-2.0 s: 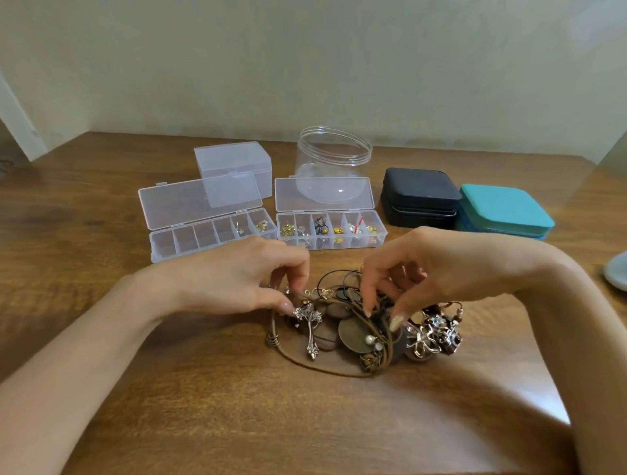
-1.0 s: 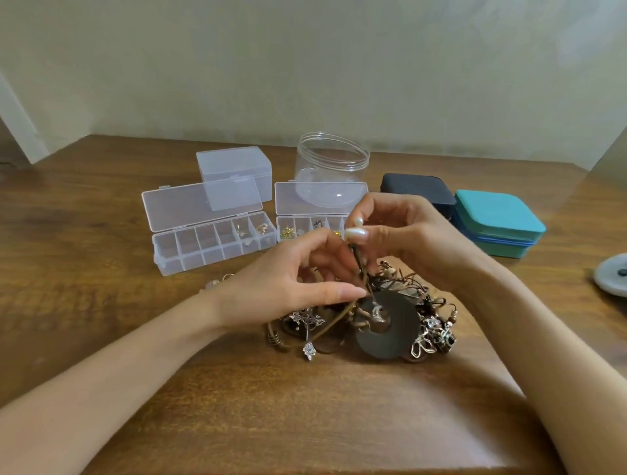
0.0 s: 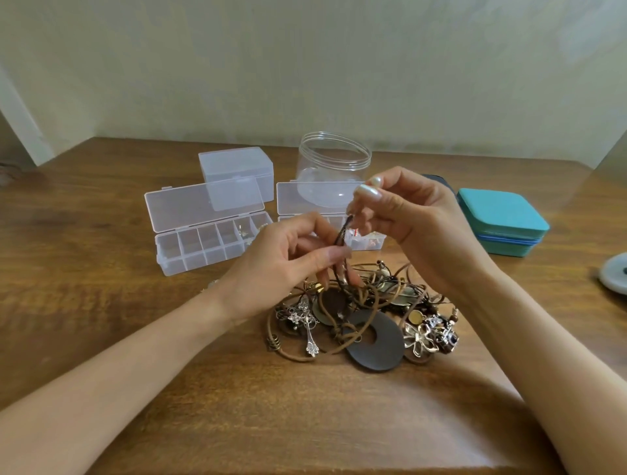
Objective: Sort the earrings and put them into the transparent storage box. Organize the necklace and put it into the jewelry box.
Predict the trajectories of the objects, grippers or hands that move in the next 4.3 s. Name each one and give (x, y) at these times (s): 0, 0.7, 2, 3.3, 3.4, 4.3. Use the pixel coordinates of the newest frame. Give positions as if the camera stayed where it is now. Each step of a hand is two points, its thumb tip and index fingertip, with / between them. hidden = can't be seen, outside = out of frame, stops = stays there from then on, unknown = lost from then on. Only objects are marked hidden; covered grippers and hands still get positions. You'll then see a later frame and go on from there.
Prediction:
tangled bunch of cord necklaces: (364, 315) (363, 315) (292, 329) stops
pearl cluster earring: (361, 194) (408, 156) (230, 224) (227, 228) (227, 237) (227, 237)
small pearl drop earring: hidden hidden (238, 288) (248, 285) (248, 285) (255, 215)
left hand: (347, 256)/(348, 253) (335, 236)/(332, 245) (251, 188)/(244, 190) (229, 203)/(230, 205) (233, 208)/(231, 208) (258, 234)/(255, 225)
right hand: (365, 200)/(362, 200) (404, 165)/(402, 170) (251, 210)/(257, 208) (254, 265)/(248, 264) (250, 263)/(246, 266) (265, 204)/(265, 202)

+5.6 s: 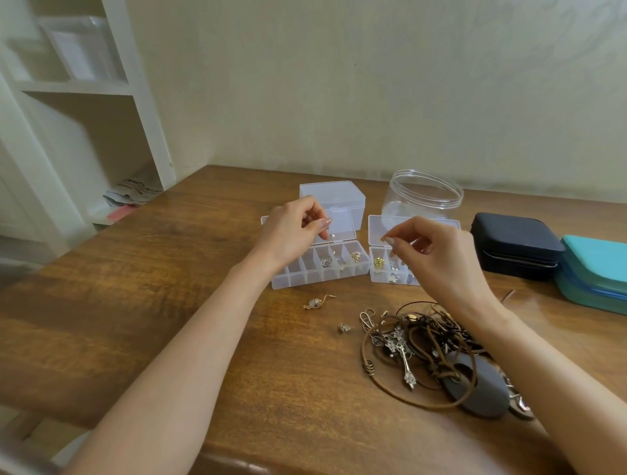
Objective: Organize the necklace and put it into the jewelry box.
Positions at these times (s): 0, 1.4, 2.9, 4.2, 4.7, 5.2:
tangled bunch of cord necklaces: (439, 356) (472, 356) (469, 360) (464, 343) (470, 330) (459, 350)
left hand: (329, 219)/(326, 221) (351, 272)/(337, 270) (383, 305)/(386, 302) (396, 312)/(413, 322) (412, 301)/(421, 278) (432, 262)/(439, 259)
right hand: (391, 240)/(385, 236) (415, 342)/(421, 332) (461, 283)/(455, 275) (481, 298)/(472, 287) (475, 275)/(466, 257) (451, 298)/(438, 279)

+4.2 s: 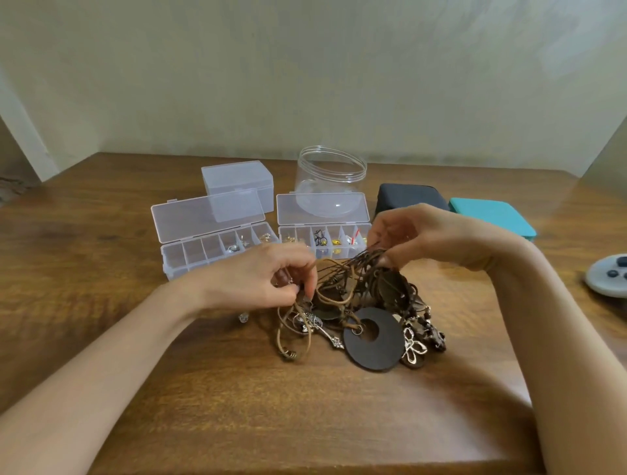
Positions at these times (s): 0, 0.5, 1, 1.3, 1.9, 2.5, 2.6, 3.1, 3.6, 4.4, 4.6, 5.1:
tangled bunch of cord necklaces: (362, 309) (366, 296) (357, 315) (356, 313) (358, 311) (366, 304) (367, 309) (367, 315) stops
crystal stud earring: (243, 317) (243, 317) (243, 317) (243, 317) (243, 317) (243, 317) (243, 317) (243, 317) (243, 317) (243, 317) (250, 311) (230, 253)
left hand: (300, 289)/(314, 296) (313, 276)/(320, 252) (330, 235)/(336, 231) (349, 306)/(334, 269) (349, 261)/(344, 257) (339, 269)/(341, 267) (345, 270)/(345, 270) (318, 213)/(318, 208) (256, 247)/(246, 251) (255, 334)/(270, 293) (269, 317)/(267, 305) (238, 249)/(244, 244)
right hand: (377, 264)/(368, 254) (368, 242)/(359, 226) (346, 267)/(336, 251) (383, 251)/(373, 245) (345, 299)/(330, 261) (360, 253)/(360, 242) (391, 253)/(393, 243) (417, 330)/(414, 315) (272, 284)/(273, 272) (313, 226)/(298, 218) (309, 228)/(294, 224) (308, 224)/(292, 220)

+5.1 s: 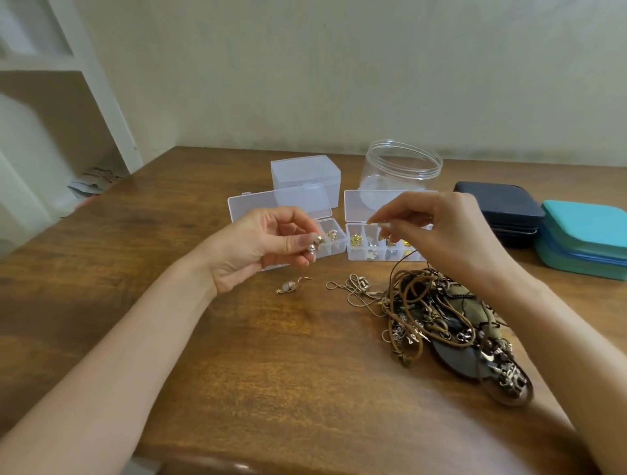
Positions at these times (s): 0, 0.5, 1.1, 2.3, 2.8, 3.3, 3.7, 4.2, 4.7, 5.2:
tangled bunch of cord necklaces: (447, 323) (447, 323) (447, 323) (452, 322) (462, 279) (456, 296) (423, 327) (411, 341) (428, 333) (419, 334)
crystal stud earring: (312, 249) (287, 213) (277, 227) hidden hidden (304, 244) (304, 244) (304, 244) hidden hidden
left hand: (316, 245)/(320, 240) (283, 216)/(287, 208) (281, 218)/(282, 219) (314, 283)/(301, 282) (321, 284)/(309, 282) (457, 292)/(446, 245) (388, 329)/(399, 314) (405, 345)/(432, 297) (358, 331)/(361, 314) (359, 289)/(368, 285)
right hand: (385, 223)/(369, 218) (387, 221)/(372, 216) (386, 226)/(368, 221) (424, 280)/(421, 272) (468, 217)/(478, 215) (454, 237)/(452, 229) (480, 303)/(459, 299) (445, 309)/(433, 294) (470, 270)/(465, 266) (385, 305)/(365, 298)

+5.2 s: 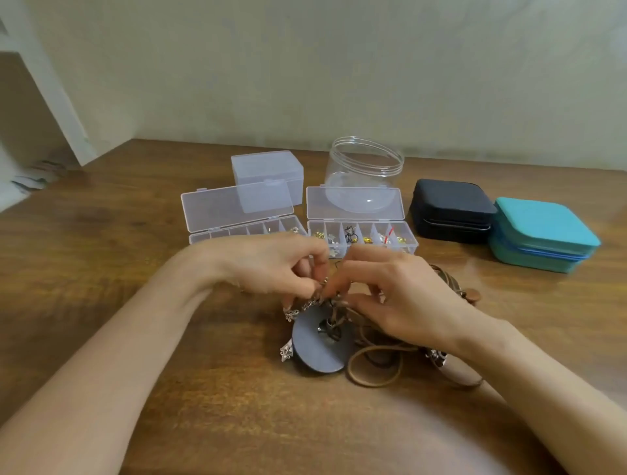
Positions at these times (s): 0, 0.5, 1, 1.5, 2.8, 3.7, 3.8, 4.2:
tangled bunch of cord necklaces: (372, 333) (377, 335) (381, 325) (382, 320) stops
gold disc earring: hidden hidden (353, 258) (352, 261) hidden (358, 237) (361, 239) (356, 246)
left hand: (316, 288)/(324, 283) (325, 299)/(323, 291) (347, 276)/(346, 251) (340, 267)/(354, 256) (332, 251)/(342, 249) (358, 248)/(356, 237) (359, 249)/(358, 242) (352, 258)/(351, 250)
right hand: (341, 303)/(321, 297) (338, 302)/(335, 281) (348, 272)/(353, 260) (376, 245)/(374, 254) (371, 260)/(366, 236) (363, 260)/(366, 241) (360, 264)/(365, 243) (360, 248)/(367, 248)

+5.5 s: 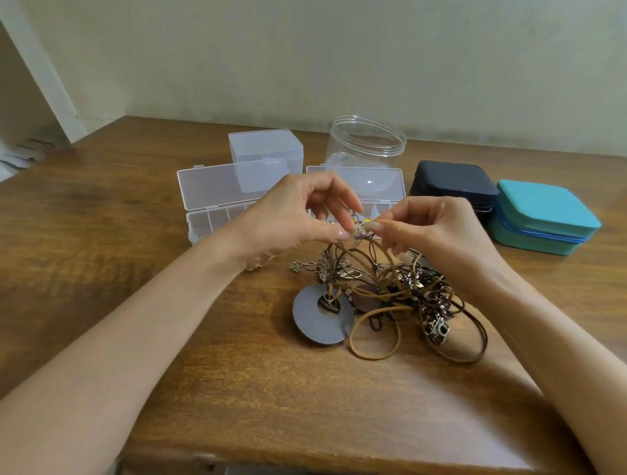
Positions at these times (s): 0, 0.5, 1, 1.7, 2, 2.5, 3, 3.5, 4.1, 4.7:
tangled bunch of cord necklaces: (382, 296) (382, 296) (382, 295) (383, 296) (383, 296) (383, 296) (383, 296) (383, 296) (389, 299) (381, 270)
gold disc earring: (361, 223) (359, 226) (363, 219) (377, 203) (374, 214) (229, 188) (210, 218) (220, 230) stops
left hand: (354, 238)/(363, 211) (341, 200)/(350, 188) (359, 223)/(361, 220) (375, 223)/(365, 215) (378, 230)/(371, 215) (240, 178)/(231, 173) (225, 193)/(215, 198) (236, 212)/(222, 214) (328, 213)/(326, 203) (348, 256)/(339, 249)
right hand: (366, 225)/(373, 231) (368, 224)/(372, 228) (378, 220)/(377, 223) (389, 206)/(384, 210) (382, 218)/(380, 214) (379, 215)/(366, 211) (394, 199)/(380, 194) (403, 194)/(392, 190) (425, 310)/(394, 276) (427, 207)/(425, 202)

